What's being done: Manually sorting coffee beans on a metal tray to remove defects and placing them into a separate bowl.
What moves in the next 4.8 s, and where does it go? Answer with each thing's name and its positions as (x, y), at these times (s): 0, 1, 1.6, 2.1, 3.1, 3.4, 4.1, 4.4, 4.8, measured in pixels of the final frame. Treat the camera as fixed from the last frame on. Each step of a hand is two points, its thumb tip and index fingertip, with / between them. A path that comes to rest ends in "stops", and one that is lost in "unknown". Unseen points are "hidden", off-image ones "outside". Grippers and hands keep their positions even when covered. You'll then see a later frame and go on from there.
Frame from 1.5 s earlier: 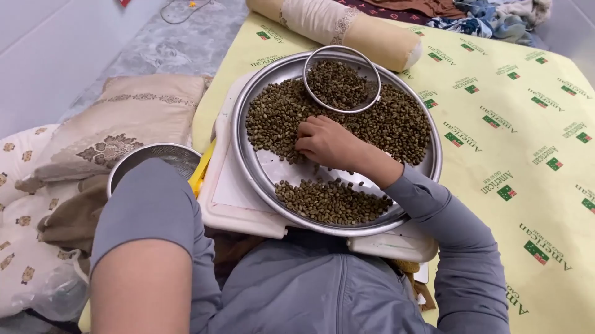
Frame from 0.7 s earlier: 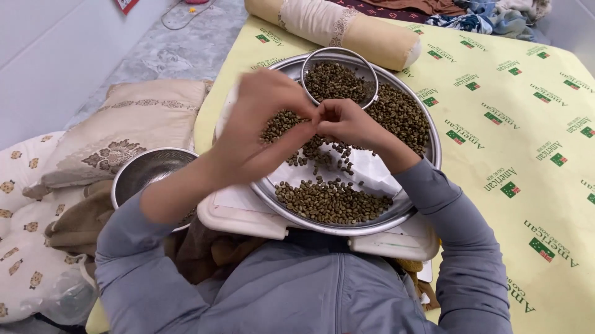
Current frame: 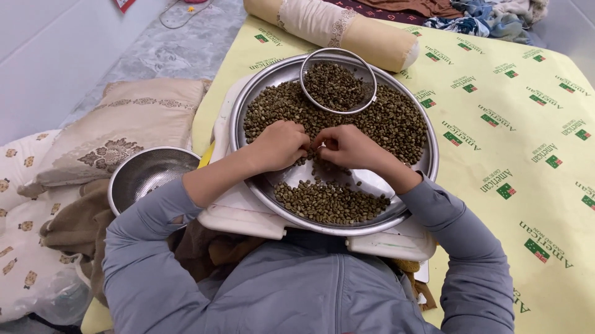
small bunch of coffee beans: (312, 151) (314, 153) (321, 147) (320, 152) (316, 157) (316, 157) (320, 157) stops
left hand: (303, 151)/(302, 150) (303, 142)/(299, 138) (307, 139)/(304, 139) (298, 139)/(303, 140) (305, 155)/(304, 157) (308, 154)/(303, 153) (306, 146)/(312, 148) (315, 147)/(319, 147) (318, 151)/(319, 151)
right hand: (324, 154)/(317, 152) (325, 160)/(325, 157) (334, 143)/(328, 144) (339, 146)/(333, 147) (328, 156)/(328, 153) (324, 153)/(329, 151) (336, 158)/(335, 156) stops

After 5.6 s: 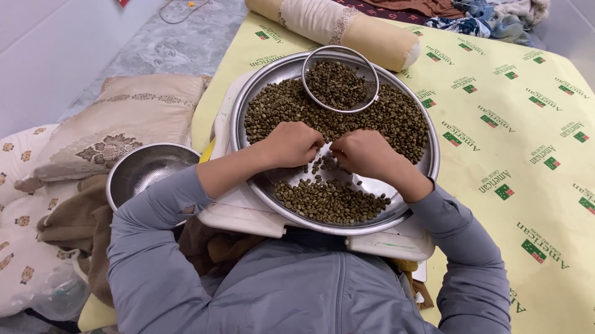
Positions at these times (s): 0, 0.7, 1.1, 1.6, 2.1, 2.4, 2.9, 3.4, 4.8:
small bunch of coffee beans: (326, 158) (339, 151) (339, 149) (337, 149) (316, 162) (315, 162) (331, 137) (316, 163) (311, 151)
left hand: (314, 146)/(317, 147) (324, 160)/(326, 159) (324, 162)/(324, 157) (312, 126)/(314, 136) (229, 321)/(207, 317) (241, 332)/outside (242, 333)/outside outside (292, 140)/(305, 143)
right hand: (339, 152)/(336, 150) (349, 120)/(344, 134) (343, 123)/(345, 134) (346, 126)/(339, 128) (324, 161)/(319, 158) (320, 159)/(321, 156) (342, 121)/(333, 122) (326, 162)/(317, 163) (321, 159)/(320, 154)

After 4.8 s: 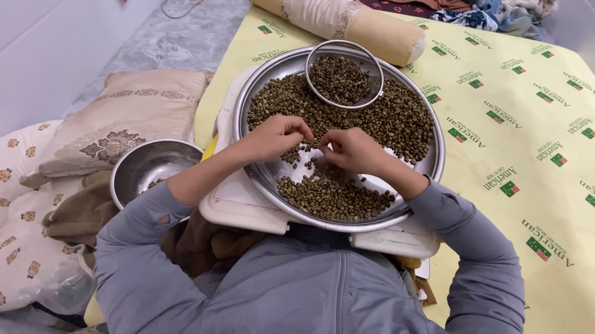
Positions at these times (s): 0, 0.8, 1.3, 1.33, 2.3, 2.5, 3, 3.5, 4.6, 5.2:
small bunch of coffee beans: (315, 147) (311, 160) (320, 157) (320, 157) (325, 140) (323, 140) (307, 147) (307, 145) (310, 143) (302, 143)
left hand: (296, 135)/(309, 139) (297, 163)/(304, 166) (307, 159)/(308, 159) (307, 158)/(308, 158) (304, 139)/(311, 142) (300, 141)/(303, 143) (298, 142)/(298, 146) (300, 145)/(297, 146) (295, 124)/(303, 131) (294, 150)/(295, 151)
right hand: (325, 155)/(324, 150) (323, 162)/(317, 158) (331, 158)/(328, 153) (331, 159)/(327, 154) (339, 124)/(348, 134) (339, 126)/(338, 133) (319, 150)/(314, 148) (314, 150)/(312, 145) (319, 148)/(314, 146) (310, 141)/(307, 138)

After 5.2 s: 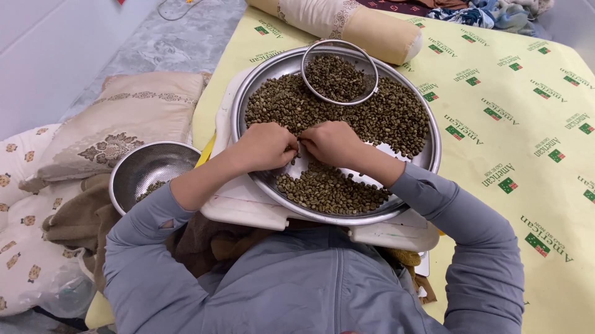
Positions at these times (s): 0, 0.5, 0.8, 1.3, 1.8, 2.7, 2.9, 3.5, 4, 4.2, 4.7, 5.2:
small bunch of coffee beans: (299, 143) (304, 137) (305, 133) (305, 135) (291, 162) (291, 149) (292, 148) (297, 141) (300, 136) (292, 148) (292, 165) (290, 149)
left hand: (291, 150)/(292, 151) (298, 146)/(294, 148) (281, 126)/(285, 131) (286, 137)/(291, 148) (275, 159)/(278, 159) (282, 151)/(283, 152) (284, 149)/(284, 151) (293, 143)/(287, 147) (277, 134)/(285, 142) (278, 153)/(283, 152) (281, 160)/(282, 160) (265, 118)/(268, 122)
right hand: (307, 141)/(304, 138) (310, 138)/(308, 138) (323, 119)/(332, 127) (321, 121)/(316, 128) (303, 165)/(301, 162) (299, 149)/(296, 146) (301, 148)/(300, 144) (305, 146)/(304, 143) (318, 128)/(310, 127) (308, 150)/(299, 150) (307, 168)/(298, 169) (305, 160)/(290, 158)

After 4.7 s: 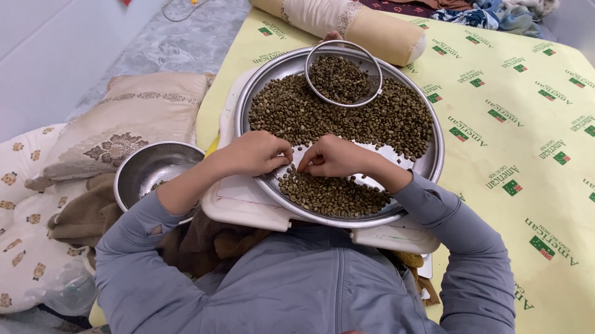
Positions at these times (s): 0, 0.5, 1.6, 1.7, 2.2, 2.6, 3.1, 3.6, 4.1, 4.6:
small bunch of coffee beans: (295, 166) (292, 150) (296, 148) (296, 146) (295, 145) (297, 147) (301, 143) (302, 141) (305, 140) (306, 144)
left hand: (283, 161)/(284, 161) (267, 119)/(270, 123) (285, 141)/(286, 143) (285, 142)/(285, 144) (285, 142)/(286, 144) (288, 144)/(288, 145) (289, 121)/(287, 126) (287, 138)/(294, 141) (294, 141)/(295, 142) (299, 141)/(292, 141)
right hand: (309, 169)/(300, 170) (308, 161)/(293, 158) (311, 153)/(301, 146) (312, 151)/(302, 145) (310, 151)/(303, 144) (309, 151)/(301, 144) (310, 146)/(304, 139) (311, 141)/(306, 139) (320, 133)/(312, 138) (310, 146)/(309, 141)

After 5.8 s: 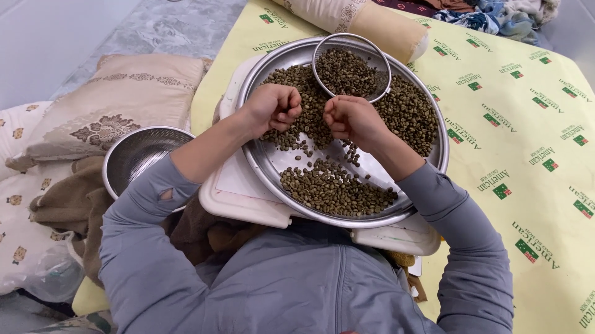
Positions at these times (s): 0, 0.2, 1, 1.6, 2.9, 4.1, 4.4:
small bunch of coffee beans: (313, 121) (306, 124) (305, 142) (308, 124) (293, 132) (311, 129) (312, 122)
left hand: (285, 107)/(292, 101) (291, 118)/(297, 123) (294, 143)/(299, 144) (301, 115)/(302, 120) (289, 121)/(293, 133) (292, 134)/(282, 137) (303, 120)/(292, 128)
right hand: (333, 116)/(327, 109) (324, 128)/(316, 127) (315, 143)/(310, 137) (316, 131)/(313, 134) (302, 139)/(296, 132) (328, 113)/(326, 116) (325, 119)/(320, 120)

